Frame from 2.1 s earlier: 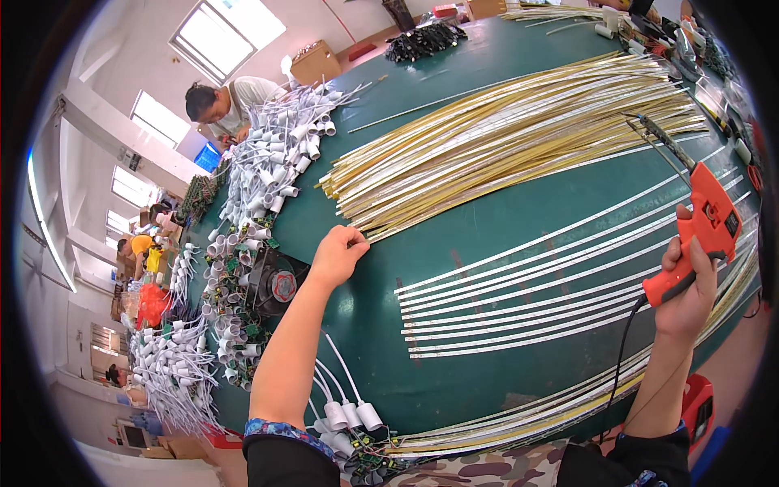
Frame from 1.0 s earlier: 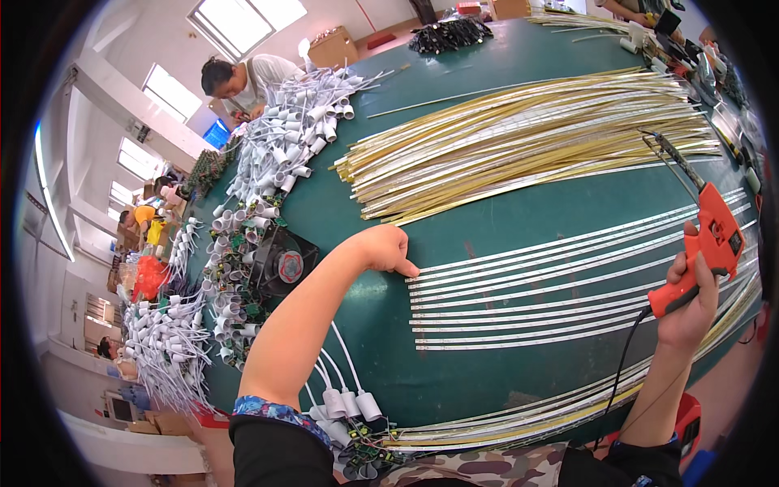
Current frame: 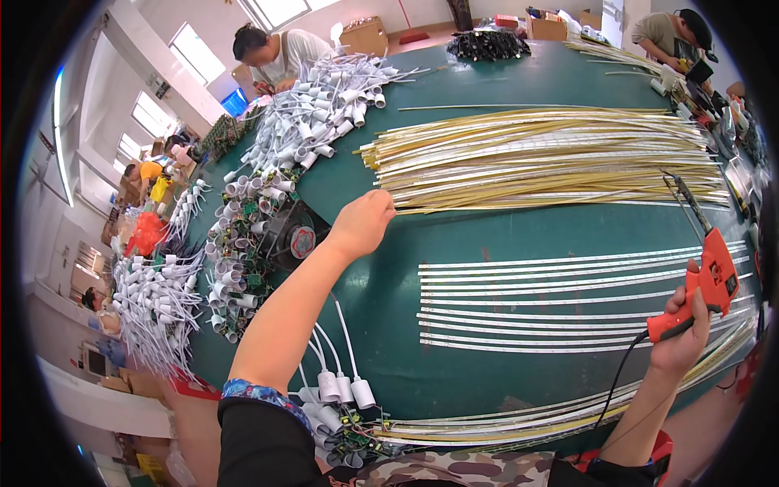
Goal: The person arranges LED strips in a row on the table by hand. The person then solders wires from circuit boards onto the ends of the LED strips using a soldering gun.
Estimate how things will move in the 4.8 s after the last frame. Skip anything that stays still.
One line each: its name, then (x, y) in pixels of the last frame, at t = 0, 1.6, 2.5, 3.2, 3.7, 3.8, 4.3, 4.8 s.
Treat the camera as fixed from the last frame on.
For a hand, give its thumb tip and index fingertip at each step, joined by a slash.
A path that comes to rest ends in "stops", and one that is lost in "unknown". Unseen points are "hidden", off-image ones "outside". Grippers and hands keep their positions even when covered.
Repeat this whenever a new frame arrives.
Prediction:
orange soldering gun: (713, 273) (697, 238) (490, 330) (529, 271) (620, 292) (610, 302) (542, 359) (517, 380)
circuit board with white socket and cable: hidden (221, 327) (430, 363) (419, 351) (311, 290) (350, 316) (384, 351) (388, 354)
left hand: (389, 216)/(385, 213) (229, 334)/(220, 326) (421, 321)/(436, 305) (444, 351)/(443, 334) (325, 292)/(323, 282) (353, 322)/(352, 313) (398, 349)/(403, 345) (403, 353)/(412, 345)
right hand: (698, 289)/(703, 262) (686, 264)/(695, 228) (467, 351)/(499, 282) (483, 323)/(492, 303) (554, 351)/(559, 313) (558, 358)/(565, 307) (522, 405)/(524, 354) (505, 417)/(500, 391)

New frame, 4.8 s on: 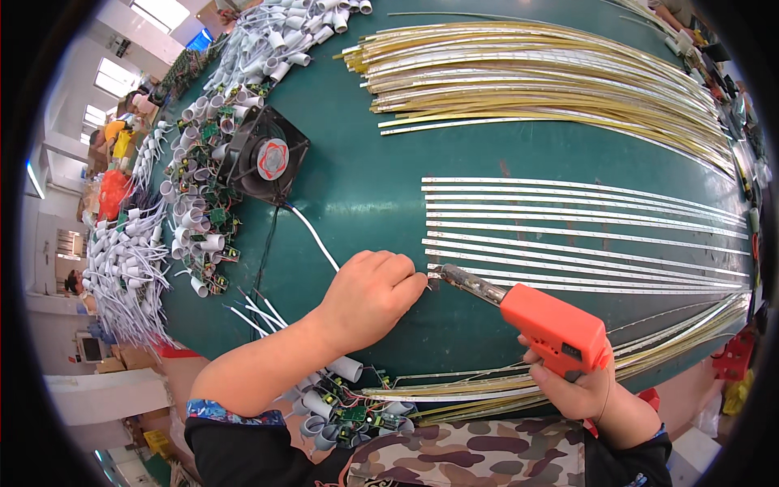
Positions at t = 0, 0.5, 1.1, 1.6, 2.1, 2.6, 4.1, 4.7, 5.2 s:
orange soldering gun: (551, 326) (537, 331) (550, 331) (549, 330) (550, 328) (548, 327) (530, 329) (550, 323) (548, 325)
right hand: (536, 370)/(532, 339) (528, 375)/(528, 327) (537, 377)/(535, 332) (537, 378)/(538, 329) (536, 380)/(541, 327) (537, 379)/(542, 323) (525, 372)/(527, 323) (536, 374)/(541, 323) (536, 375)/(541, 322)

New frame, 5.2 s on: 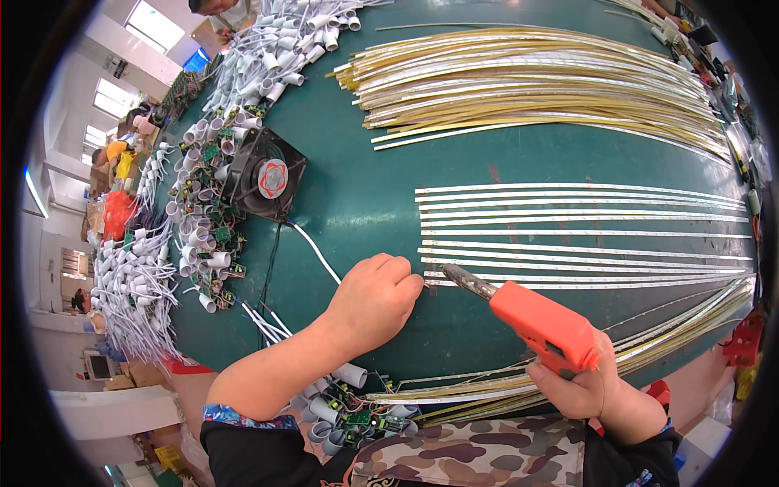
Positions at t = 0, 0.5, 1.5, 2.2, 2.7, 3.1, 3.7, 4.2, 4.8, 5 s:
orange soldering gun: (543, 324) (548, 323) (528, 330) (538, 328) (525, 333) (557, 319) (556, 319) (557, 319) (568, 310) (597, 294)
circuit board with white socket and cable: (385, 300) (383, 298) (386, 301) (387, 302) (388, 302) (387, 303) (387, 303) (386, 302) (364, 304) (377, 313)
left hand: (407, 294)/(415, 283) (408, 289)/(412, 282) (411, 295)/(421, 288) (412, 295)/(421, 287) (411, 294)/(420, 288) (411, 295)/(422, 288) (411, 295)/(422, 288) (410, 294)/(423, 287) (375, 311)/(373, 281) (365, 336)/(345, 311)
right hand: (534, 373)/(536, 322) (537, 373)/(542, 318) (523, 373)/(524, 323) (530, 375)/(531, 322) (524, 374)/(522, 324) (541, 374)/(546, 323) (542, 373)/(547, 322) (543, 373)/(546, 323) (558, 365)/(560, 316) (582, 352)/(585, 294)

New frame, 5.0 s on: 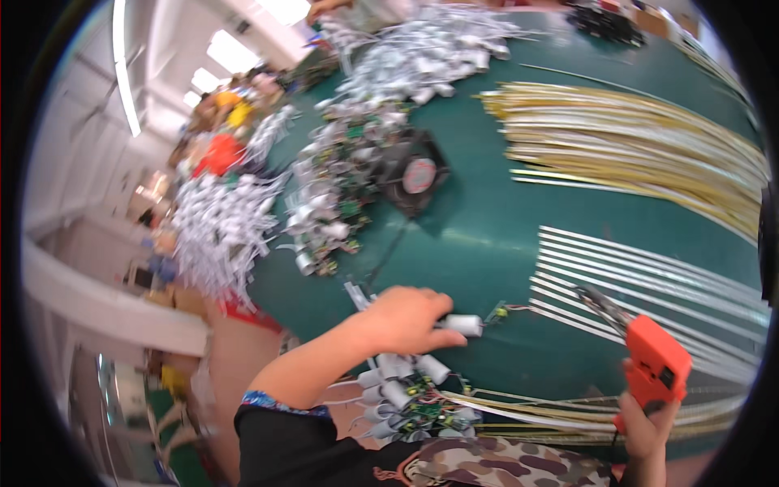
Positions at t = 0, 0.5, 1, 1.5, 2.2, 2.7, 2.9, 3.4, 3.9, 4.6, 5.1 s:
orange soldering gun: (655, 356) (680, 330) (674, 306) (693, 306) (590, 274) (604, 263) (634, 248) (631, 294) (641, 304) (705, 315) (656, 343)
circuit board with white socket and cable: (472, 323) (473, 342) stops
circuit board with white socket and cable: hidden (303, 263) (308, 256) (292, 286) (529, 336) (537, 323) (523, 328) (538, 356) (551, 364) (462, 268) (472, 297)
left hand: (453, 340)/(440, 313) (301, 287)/(296, 273) (324, 272)/(313, 263) (297, 284)/(291, 280) (542, 310)/(541, 313) (547, 332)/(549, 304) (541, 329)/(551, 301) (568, 323)/(579, 306) (582, 357)/(603, 308) (473, 267)/(486, 261) (510, 302)/(512, 296)
right hand: (627, 404)/(645, 353) (650, 372)/(662, 336) (646, 348)/(666, 295) (669, 348)/(675, 303) (561, 335)/(580, 265) (581, 318)/(603, 265) (600, 311)/(615, 272) (588, 342)/(598, 294) (589, 348)/(593, 327) (646, 357)/(655, 347) (613, 390)/(629, 338)

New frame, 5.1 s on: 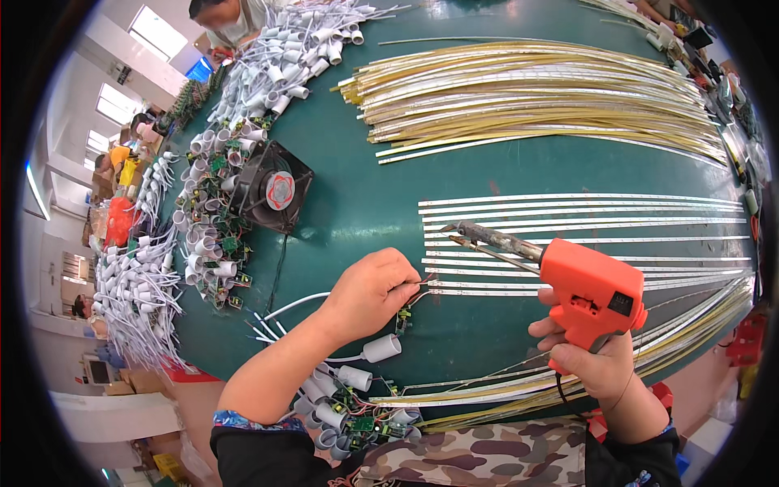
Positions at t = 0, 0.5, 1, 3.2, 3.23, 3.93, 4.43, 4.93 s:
orange soldering gun: (590, 290) (562, 310) (533, 325) (545, 322) (545, 322) (531, 323) (536, 322) (529, 325)
right hand: (555, 352)/(555, 293) (549, 360)/(547, 313) (522, 369)/(523, 343) (532, 374)/(535, 335) (532, 373)/(535, 334) (521, 372)/(523, 323) (525, 373)/(528, 322) (520, 372)/(522, 320)

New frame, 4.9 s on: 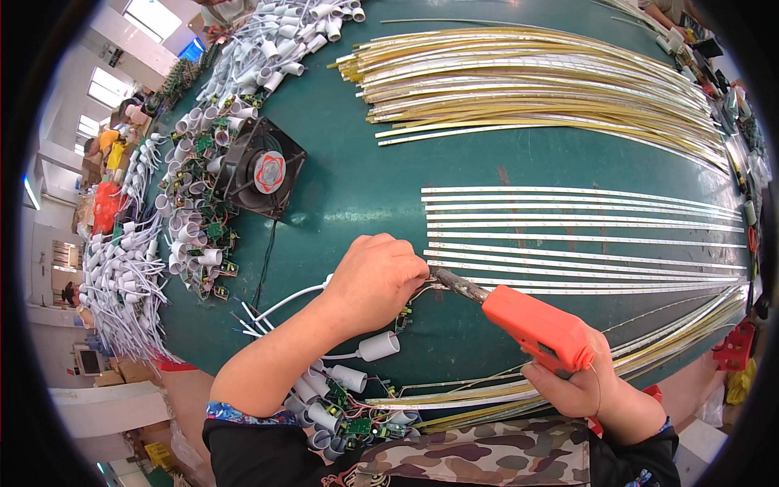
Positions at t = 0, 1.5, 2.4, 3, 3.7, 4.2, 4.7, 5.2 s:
orange soldering gun: (537, 326) (560, 317) (544, 324) (536, 329) (546, 328) (573, 315) (585, 297) (596, 283)
circuit board with white socket and cable: (360, 284) (359, 284) (356, 285) (355, 285) (355, 285) (363, 278) (369, 283) (371, 309)
left hand: (419, 282)/(419, 278) (410, 287)/(423, 280) (413, 289)/(423, 282) (412, 292)/(423, 284) (415, 292)/(424, 285) (424, 295)/(423, 288) (398, 300)/(382, 261) (226, 287)/(216, 305)
right hand: (526, 374)/(531, 322) (543, 371)/(550, 324) (533, 375)/(539, 321) (527, 374)/(533, 322) (533, 378)/(544, 318) (557, 363)/(561, 324) (572, 347)/(578, 294) (583, 335)/(589, 281)

